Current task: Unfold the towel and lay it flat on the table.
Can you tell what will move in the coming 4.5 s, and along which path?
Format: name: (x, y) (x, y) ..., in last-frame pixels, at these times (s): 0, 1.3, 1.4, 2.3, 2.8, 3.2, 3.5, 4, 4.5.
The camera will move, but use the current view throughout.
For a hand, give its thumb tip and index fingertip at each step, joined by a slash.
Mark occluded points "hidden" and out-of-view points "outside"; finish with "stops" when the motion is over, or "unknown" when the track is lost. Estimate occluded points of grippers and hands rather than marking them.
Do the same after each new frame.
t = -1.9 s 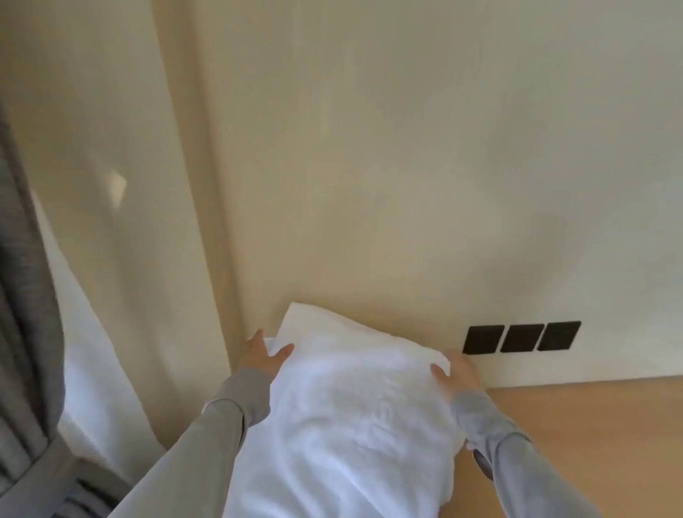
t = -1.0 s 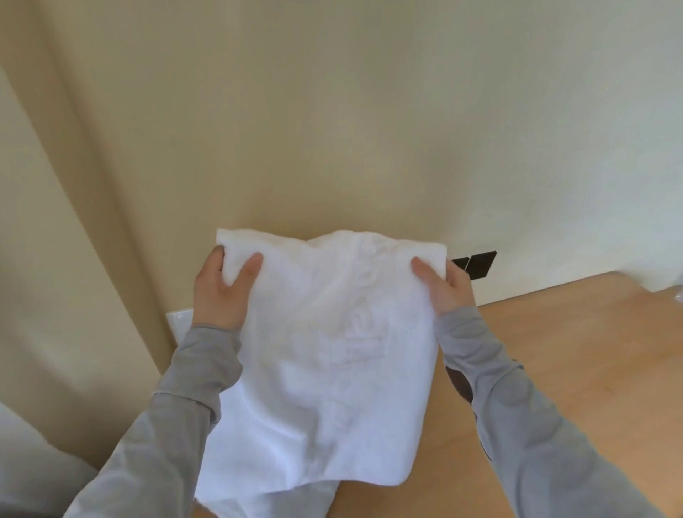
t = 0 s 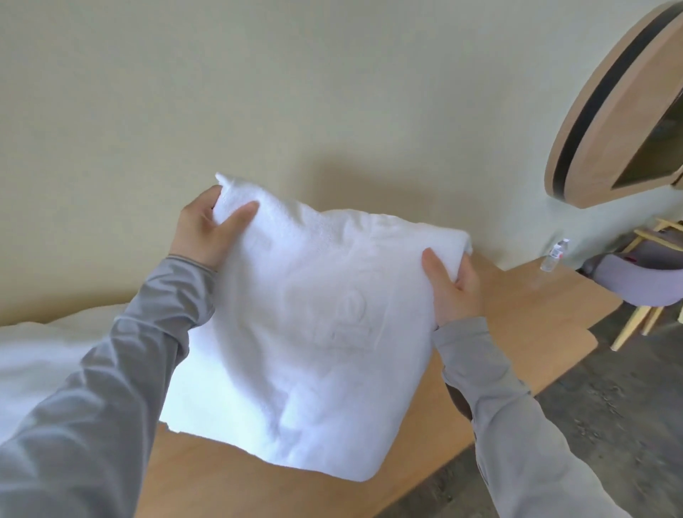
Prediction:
white hotel towel with embossed logo: (315, 336) (352, 354) (351, 352) (361, 348) (366, 352) (386, 343) (386, 351) (379, 336) (344, 333)
left hand: (254, 204)/(234, 221) (304, 385)/(294, 416) (302, 379)/(294, 402) (270, 359)/(249, 388) (276, 362)/(265, 374) (285, 350)/(269, 368) (284, 363)/(245, 385) (282, 390)/(248, 411) (276, 393)/(239, 397)
right hand: (426, 250)/(426, 241) (421, 319)/(425, 331) (417, 324)/(423, 326) (445, 318)/(448, 314) (422, 304)/(433, 306) (448, 315)/(461, 295) (441, 338)/(446, 319) (318, 350)/(307, 335) (249, 343)/(240, 328)

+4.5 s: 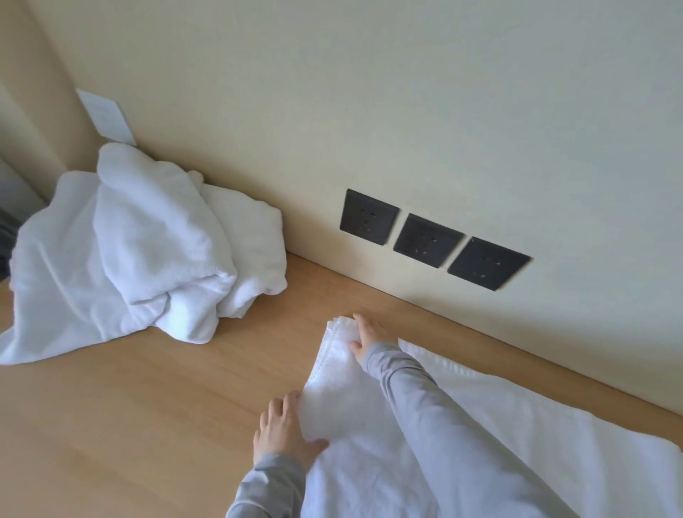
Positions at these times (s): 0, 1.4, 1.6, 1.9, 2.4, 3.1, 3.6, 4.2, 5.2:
white hotel towel with embossed logo: (470, 449) (429, 450) (420, 463) (424, 478) (431, 478) (411, 459) (408, 455) (404, 456) (423, 440)
left hand: (329, 429)/(297, 388) (349, 338)/(351, 333) (327, 384)/(328, 380) (319, 427)/(310, 398) (286, 494)/(267, 508) outside (252, 506)/outside (247, 483)/(230, 501) (261, 378)/(254, 371)
right hand: (350, 338)/(357, 311) (363, 325)/(365, 321) (364, 324)/(364, 320) (362, 322)/(360, 319) (366, 311)/(364, 307) (350, 324)/(348, 323) (344, 321)/(341, 319) (330, 316)/(334, 316) (482, 257)/(484, 252)

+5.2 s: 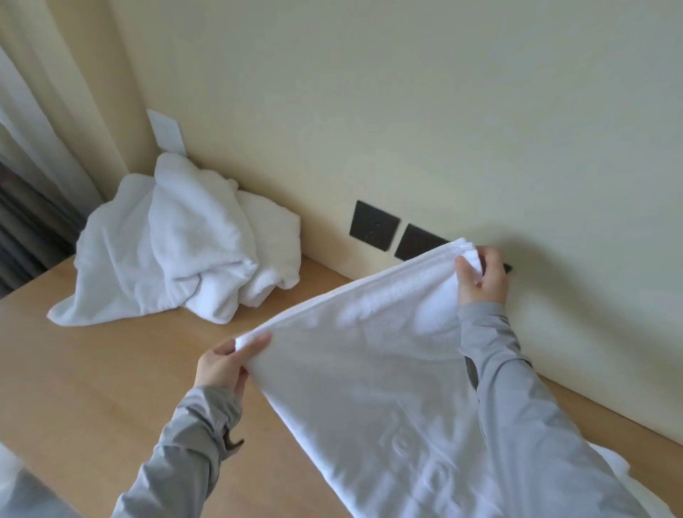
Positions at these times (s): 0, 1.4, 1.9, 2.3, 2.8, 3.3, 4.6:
white hotel towel with embossed logo: (400, 406) outside outside (498, 433) (383, 442) (369, 446) (399, 458)

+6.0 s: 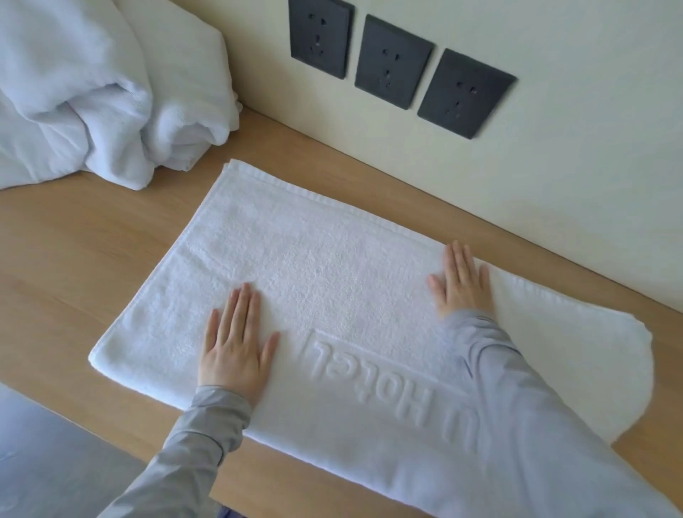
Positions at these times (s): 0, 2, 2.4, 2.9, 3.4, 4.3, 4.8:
white hotel towel with embossed logo: (363, 331) (349, 329) (362, 340) (385, 346) (386, 351) (400, 354) (393, 349)
left hand: (274, 328)/(249, 292) (366, 360)/(339, 314) (365, 359)/(340, 314) (484, 416)/(444, 356) (484, 414)/(446, 355) (491, 388)/(465, 343) (486, 388)/(465, 342)
right hand: (433, 275)/(450, 247) (583, 371)/(550, 362) (596, 487)/(632, 503) outside outside (505, 414)/(498, 372) (642, 353)/(638, 338)

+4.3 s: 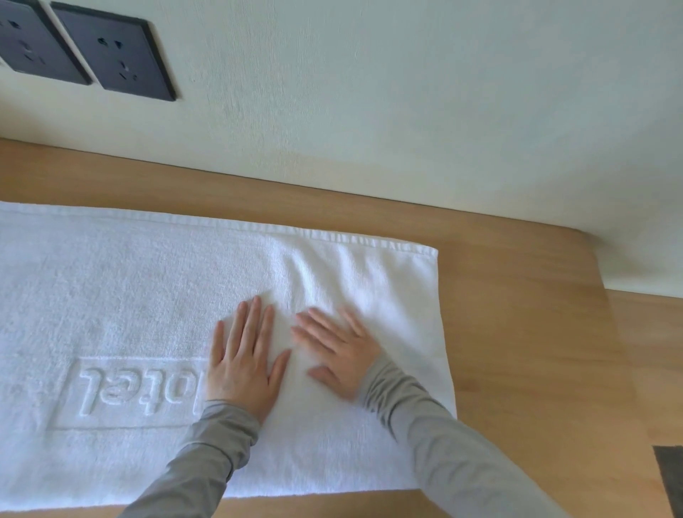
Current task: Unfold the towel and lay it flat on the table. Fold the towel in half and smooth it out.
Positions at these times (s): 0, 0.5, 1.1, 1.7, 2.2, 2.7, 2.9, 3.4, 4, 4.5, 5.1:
white hotel towel with embossed logo: (176, 347) (179, 344) (181, 345) (179, 342) (179, 342) (179, 342) (179, 342) (179, 342) (192, 333) (196, 345) (201, 339)
left hand: (285, 344)/(265, 309) (285, 345)/(265, 308) (287, 346)/(267, 308) (284, 346)/(263, 309) (287, 346)/(264, 308) (287, 346)/(264, 308) (286, 346)/(264, 309) (282, 346)/(262, 301) (291, 387)/(235, 381) (401, 453)/(394, 473) (410, 457)/(373, 488)
right hand: (311, 362)/(304, 324) (423, 260)/(424, 247) (433, 245)/(446, 239) (378, 262)/(380, 239) (374, 351)/(382, 312) (372, 415)/(386, 376) (410, 425)/(426, 388) (423, 414)/(437, 381) (426, 277)/(423, 254) (420, 255)/(424, 235) (426, 237)/(426, 217)

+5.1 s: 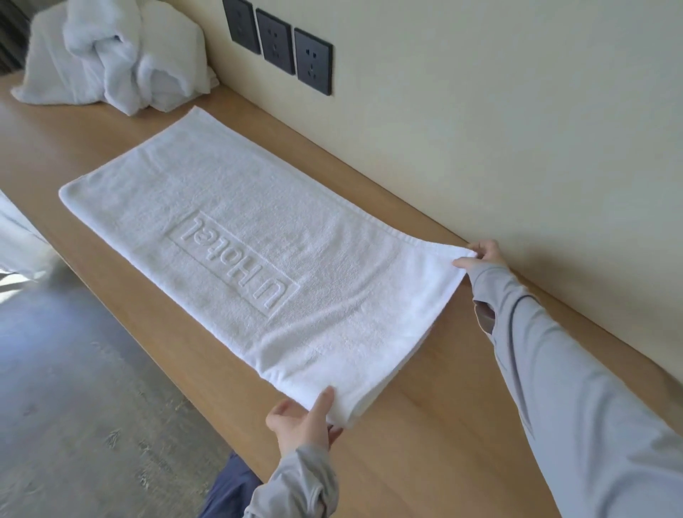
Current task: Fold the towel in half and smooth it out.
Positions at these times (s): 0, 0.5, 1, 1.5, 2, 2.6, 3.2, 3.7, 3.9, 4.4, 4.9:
white hotel towel with embossed logo: (261, 251) (255, 237) (241, 224) (211, 204) (230, 220) (250, 222) stops
left hand: (328, 389)/(290, 393) (290, 363)/(273, 331) (107, 230)/(108, 276) (19, 153)/(17, 163) (63, 176)/(66, 198) (94, 179)/(91, 177) (91, 173)/(77, 167) (85, 174)/(73, 173) (87, 177)/(77, 175) (88, 179)/(80, 180) (88, 180)/(82, 180)
right hand: (454, 261)/(466, 249) (412, 193)/(407, 174) (321, 102)/(324, 90) (181, 43)/(188, 33) (190, 108)/(196, 102) (170, 134)/(155, 123) (166, 125)/(165, 122) (164, 122)/(169, 117) (165, 126)/(184, 116) (182, 120)/(186, 109) (158, 110)/(159, 96)

